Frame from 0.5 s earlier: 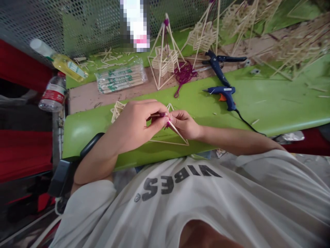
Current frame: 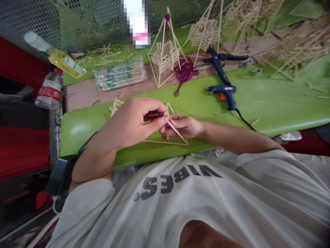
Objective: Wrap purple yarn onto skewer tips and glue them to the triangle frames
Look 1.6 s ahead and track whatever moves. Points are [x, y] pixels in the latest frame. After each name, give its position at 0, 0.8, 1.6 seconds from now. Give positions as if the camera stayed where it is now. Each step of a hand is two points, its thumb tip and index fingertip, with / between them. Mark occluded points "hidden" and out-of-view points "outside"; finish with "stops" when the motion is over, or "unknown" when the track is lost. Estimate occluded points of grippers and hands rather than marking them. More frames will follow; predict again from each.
left hand: [166, 118]/[166, 123] [162, 115]/[169, 113] [161, 115]/[168, 110]

